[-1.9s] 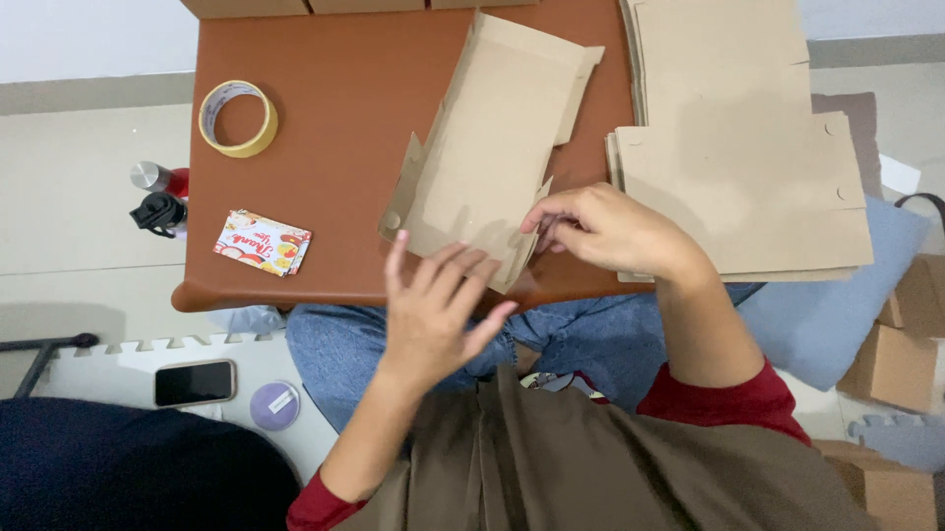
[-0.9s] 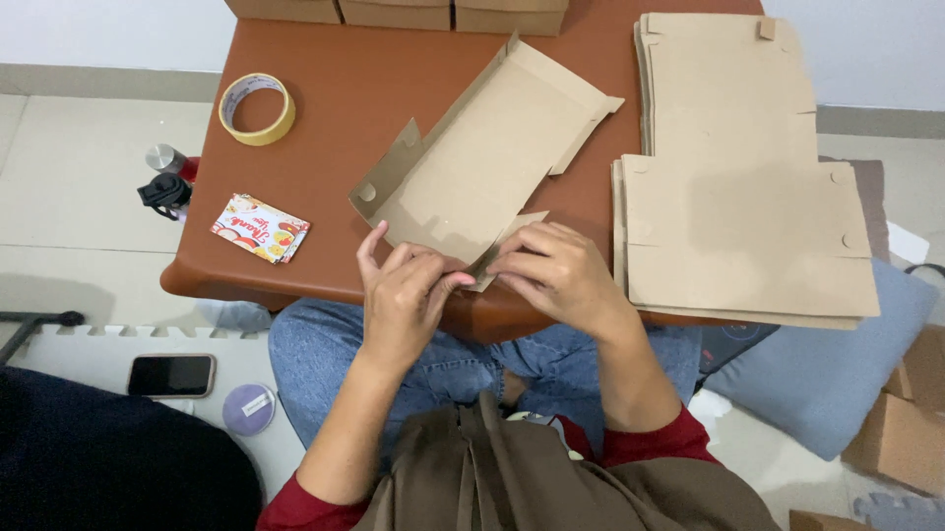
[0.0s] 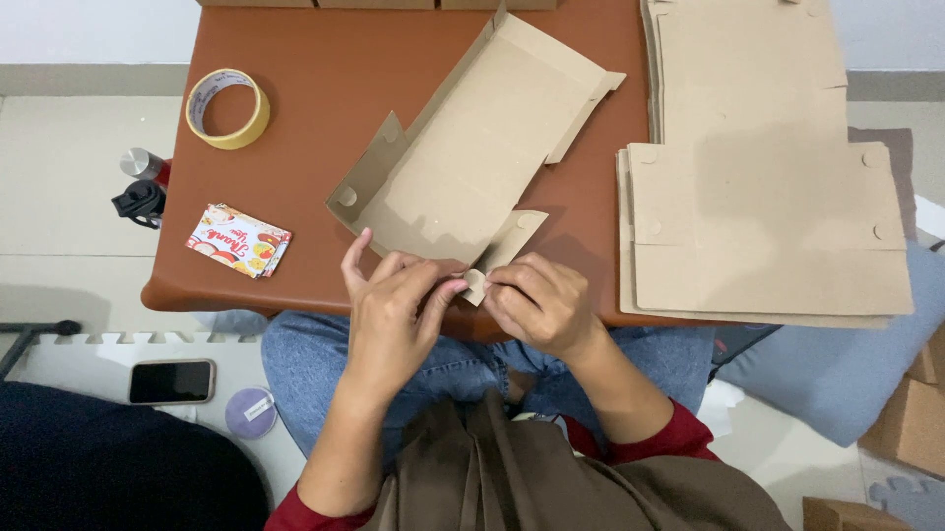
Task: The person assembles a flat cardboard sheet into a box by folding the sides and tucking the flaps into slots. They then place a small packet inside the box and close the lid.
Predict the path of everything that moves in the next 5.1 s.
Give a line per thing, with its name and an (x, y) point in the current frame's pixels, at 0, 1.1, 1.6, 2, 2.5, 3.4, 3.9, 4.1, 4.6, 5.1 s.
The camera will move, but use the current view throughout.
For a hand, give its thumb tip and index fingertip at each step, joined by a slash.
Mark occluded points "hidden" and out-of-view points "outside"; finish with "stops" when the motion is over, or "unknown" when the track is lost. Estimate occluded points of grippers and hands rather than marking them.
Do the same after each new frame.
brown cardboard box with hinged lid: (470, 159) (476, 157) (475, 158) (472, 161) (465, 152) (456, 123) (458, 131) (462, 130) stops
left hand: (469, 282)/(464, 274) (469, 275)/(458, 282) (492, 306)/(470, 276) (437, 288)/(441, 287) (472, 247)/(477, 234) (451, 222)/(445, 234) (449, 230)/(442, 255) (450, 232)/(440, 257) (454, 223)/(441, 241) (456, 227)/(452, 217)
right hand: (486, 280)/(496, 295) (487, 281)/(495, 294) (476, 271)/(485, 280) (502, 256)/(489, 216) (548, 207)/(540, 194) (468, 195)/(479, 200) (467, 205)/(481, 207) (466, 210)/(481, 212) (467, 211)/(463, 212) (471, 201)/(460, 215)

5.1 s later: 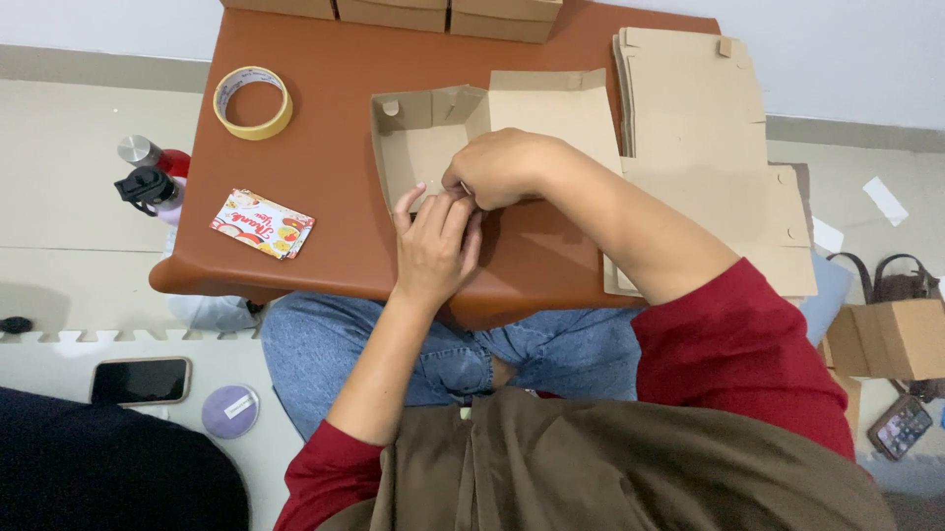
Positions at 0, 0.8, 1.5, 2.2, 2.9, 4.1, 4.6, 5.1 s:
brown cardboard box with hinged lid: (487, 136) (473, 129) (481, 167) (486, 177) (485, 172) (477, 164) (479, 166) (488, 166)
left hand: (476, 213)/(475, 204) (387, 237)/(404, 212) (473, 241)/(486, 220) (506, 236)/(504, 234) (516, 241)/(513, 237) (499, 223)/(502, 218) (413, 270)/(374, 201) (406, 246)/(403, 246)
right hand: (487, 193)/(474, 206) (518, 160)/(519, 168) (492, 244)/(488, 244) (520, 250)/(523, 263) (524, 232)/(529, 247) (522, 219)/(510, 222) (524, 226)/(517, 226) (475, 258)/(466, 224)

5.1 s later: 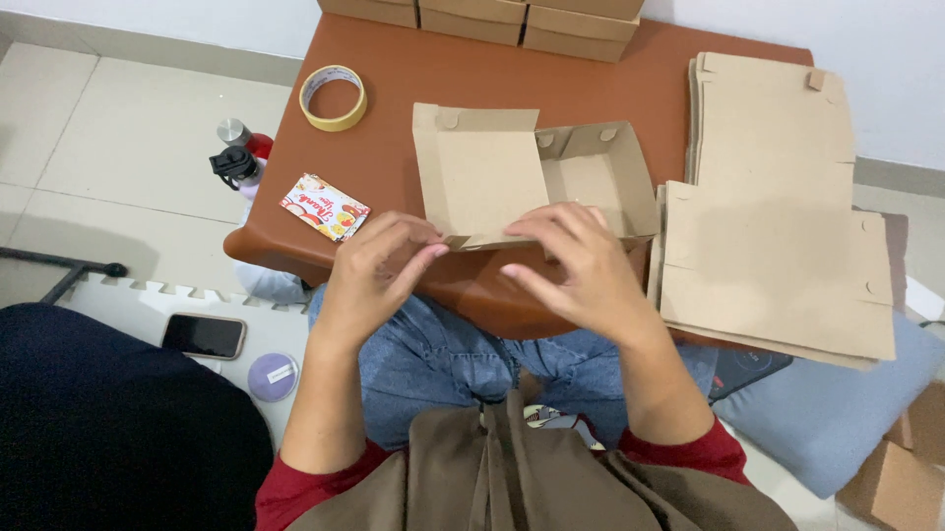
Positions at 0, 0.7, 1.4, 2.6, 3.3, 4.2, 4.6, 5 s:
brown cardboard box with hinged lid: (534, 180) (541, 196) (540, 192) (605, 207) (619, 210) (610, 198) (609, 194) (603, 191)
left hand: (445, 248)/(442, 247) (458, 252)/(456, 254) (471, 252)/(462, 246) (578, 269)/(574, 273) (638, 294)/(633, 301) (638, 287)/(629, 301) (634, 282)/(627, 298) (627, 279)/(626, 288)
right hand: (509, 268)/(505, 234) (479, 276)/(477, 281) (481, 263)/(480, 269) (764, 226)/(726, 223) (685, 296)/(687, 300) (649, 291)/(655, 284) stops

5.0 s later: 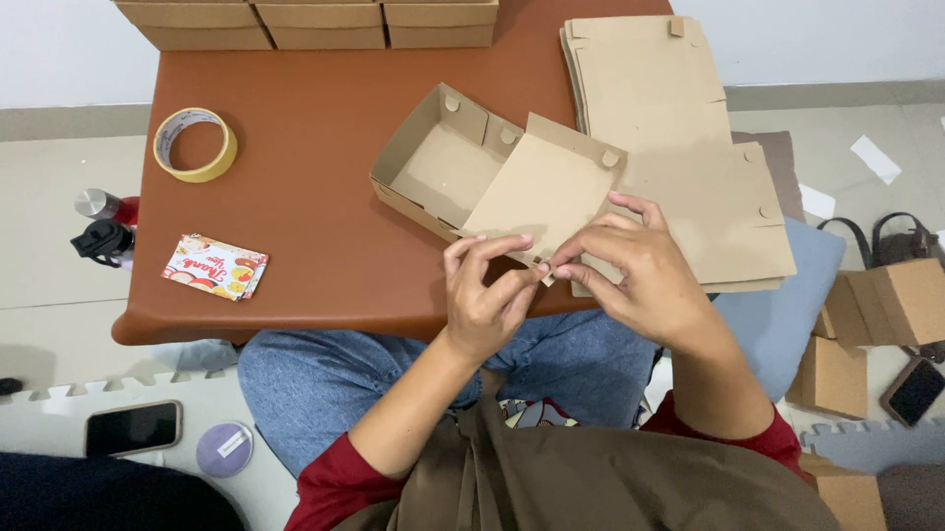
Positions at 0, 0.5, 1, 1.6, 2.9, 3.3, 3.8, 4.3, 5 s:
brown cardboard box with hinged lid: (499, 180) (501, 179) (499, 178) (484, 167) (439, 146) (426, 149) stops
left hand: (540, 266)/(541, 274) (543, 273)/(544, 265) (555, 278)/(551, 261) (549, 241)/(545, 220) (417, 261)/(412, 234) (258, 297)/(215, 267) (228, 309)/(220, 274) (180, 258)/(182, 242) (164, 256)/(182, 245)
right hand: (556, 269)/(558, 266) (554, 273)/(561, 269) (558, 257)/(566, 264) (568, 247)/(563, 241) (473, 255)/(474, 252) (421, 289)/(413, 278) (253, 309)/(234, 281) (241, 299)/(234, 285) (229, 299)/(219, 284)

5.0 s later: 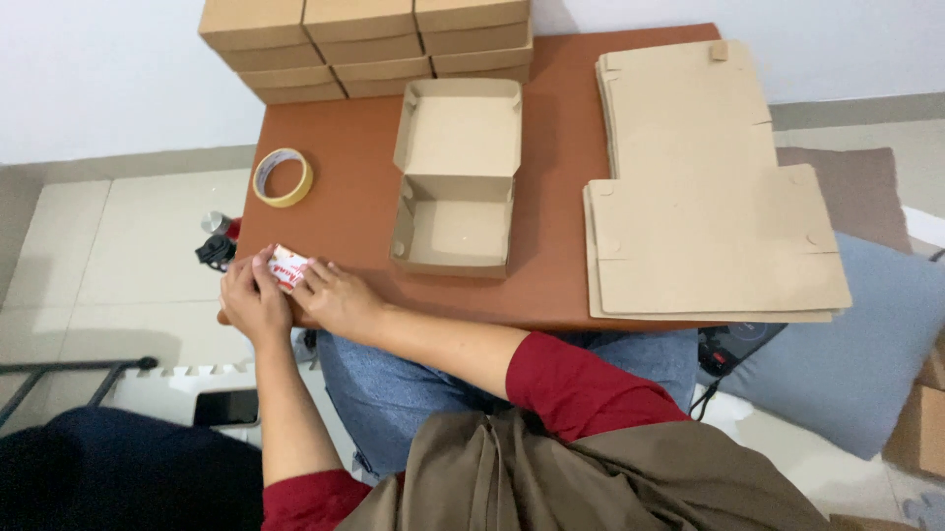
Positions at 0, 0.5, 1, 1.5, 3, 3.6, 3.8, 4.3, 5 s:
brown cardboard box with hinged lid: (458, 177) (458, 177) (458, 177) (458, 177) (458, 177) (458, 156) (454, 174) (456, 203) (457, 205)
colorful Thank You card: (289, 267) (269, 255) (368, 252) (464, 202) (458, 208) (460, 206) (460, 206) hidden hidden
left hand: (258, 256)/(272, 248) (243, 284)/(193, 272) (340, 274)/(358, 250) (433, 197)/(438, 192) (441, 187)/(443, 196) (390, 135)/(391, 142) (388, 160)/(388, 153) (392, 212)/(399, 160) (405, 253)/(403, 222)
right hand: (303, 294)/(296, 281) (291, 276)/(283, 263) (389, 275)/(354, 261) (494, 197)/(484, 201) (475, 196)/(476, 195) (523, 143)/(526, 105) (524, 163)/(522, 136) (530, 211)/(512, 167) (512, 251)/(508, 216)

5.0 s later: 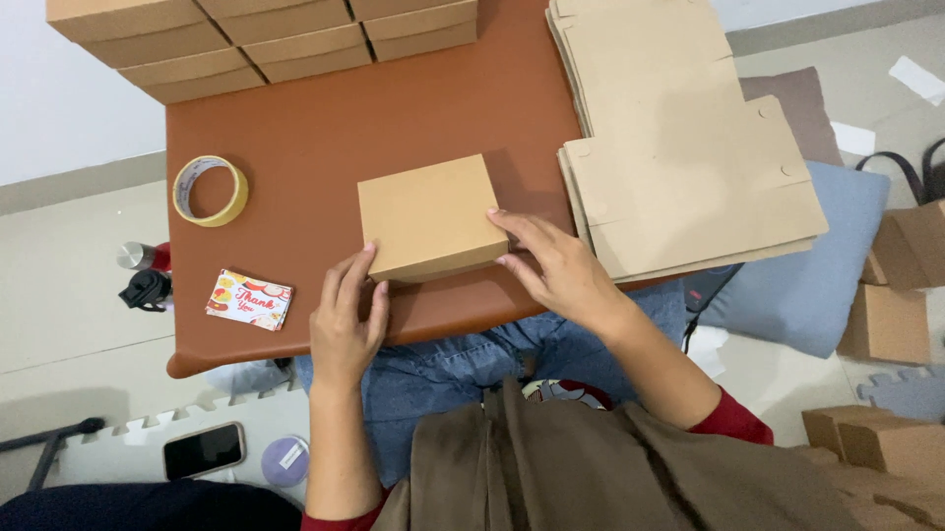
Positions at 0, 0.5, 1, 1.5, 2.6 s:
brown cardboard box with hinged lid: (431, 217) (430, 218) (430, 219) (438, 222) (492, 113)
stack of flat cardboard box blanks: (667, 130) (667, 130) (667, 130) (675, 134) (705, 200)
left hand: (380, 279)/(372, 246) (359, 272)/(362, 248) (404, 291)/(372, 259) (436, 291)/(390, 227) (478, 179)/(470, 109)
right hand: (501, 258)/(491, 220) (497, 256)/(491, 223) (491, 276)/(488, 228) (686, 127)/(713, 81) (592, 61)/(581, 52)

